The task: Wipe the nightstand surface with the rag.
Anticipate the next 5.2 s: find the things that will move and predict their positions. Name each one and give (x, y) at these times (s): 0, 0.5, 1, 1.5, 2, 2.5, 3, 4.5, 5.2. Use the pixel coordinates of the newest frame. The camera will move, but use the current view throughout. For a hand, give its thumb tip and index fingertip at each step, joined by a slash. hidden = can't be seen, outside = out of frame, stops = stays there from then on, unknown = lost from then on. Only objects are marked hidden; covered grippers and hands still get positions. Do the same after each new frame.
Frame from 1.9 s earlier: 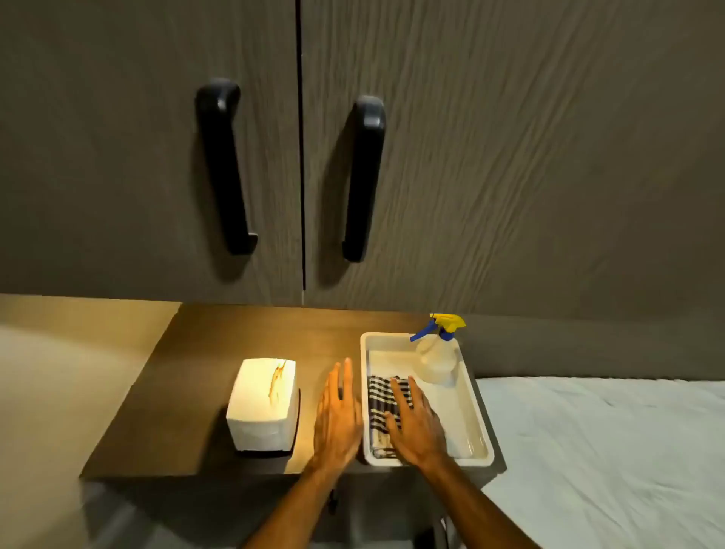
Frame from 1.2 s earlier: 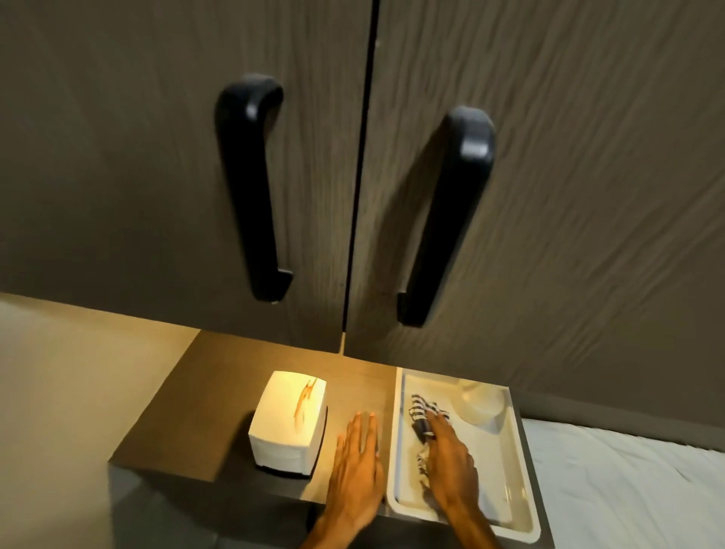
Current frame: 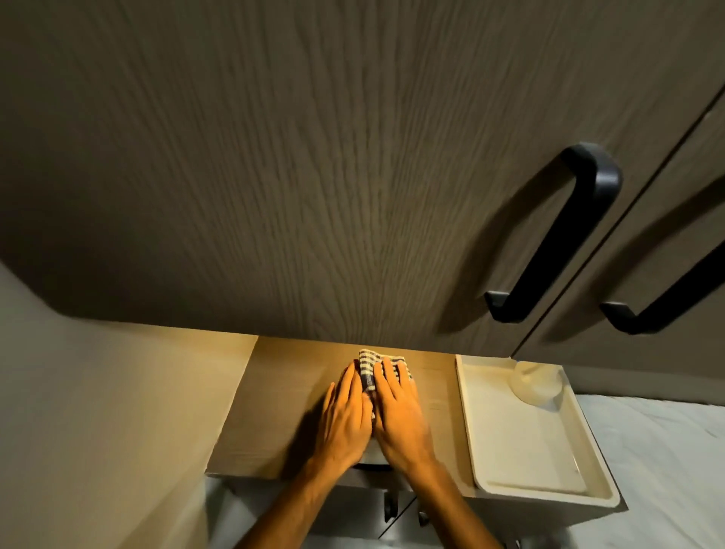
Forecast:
black and white checkered rag: (376, 372) (377, 366) (383, 364) (376, 362) (376, 368) (381, 366) (391, 371) (417, 410) (400, 388)
left hand: (364, 397)/(357, 368) (362, 398)/(358, 369) (361, 398)/(354, 368) (363, 399)/(355, 367) (364, 396)/(355, 366) (366, 395)/(357, 364) (370, 402)/(359, 369) (397, 386)/(393, 364) (405, 378)/(388, 352)
right hand: (368, 396)/(379, 361) (364, 389)/(370, 357) (367, 381)/(370, 361) (364, 379)/(367, 354) (374, 374)/(373, 353) (382, 368)/(381, 356) (369, 399)/(383, 363) (434, 408)/(423, 396) (412, 390)/(400, 383)

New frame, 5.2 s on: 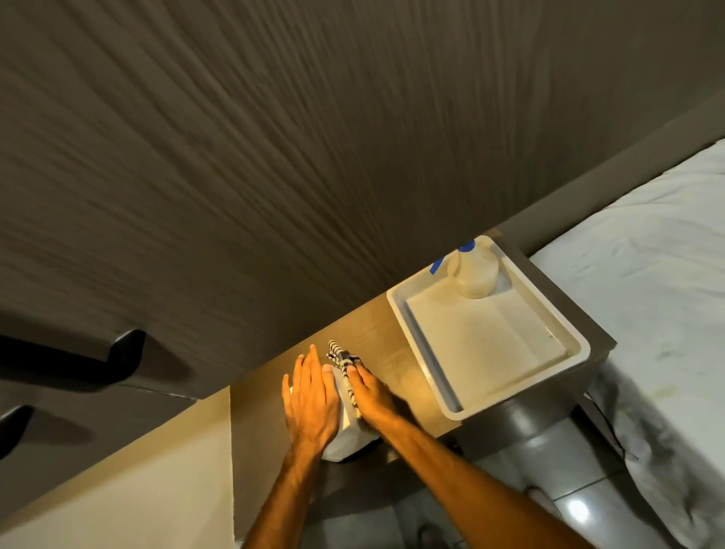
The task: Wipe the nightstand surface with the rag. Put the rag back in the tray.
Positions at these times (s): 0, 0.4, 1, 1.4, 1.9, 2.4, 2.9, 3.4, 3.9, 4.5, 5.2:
black and white checkered rag: (347, 369) (337, 359) (347, 361) (334, 356) (330, 353) (329, 351) (337, 356) (382, 342) (439, 354) stops
left hand: (324, 370)/(310, 350) (327, 367)/(310, 347) (327, 371)/(308, 347) (328, 370)/(310, 347) (328, 368)/(312, 346) (326, 368)/(310, 347) (325, 369)/(308, 349) (317, 365)/(301, 345) (411, 380)/(387, 358) (417, 388)/(393, 365) (424, 393)/(400, 373)
right hand: (353, 366)/(348, 363) (349, 355)/(342, 359) (358, 369)/(349, 376) (348, 358)/(339, 360) (346, 356)/(338, 357) (345, 354)/(336, 357) (349, 357)/(341, 362) (392, 338)/(385, 339) (437, 361)/(440, 351) (450, 394)/(450, 376) (446, 392)/(437, 370)

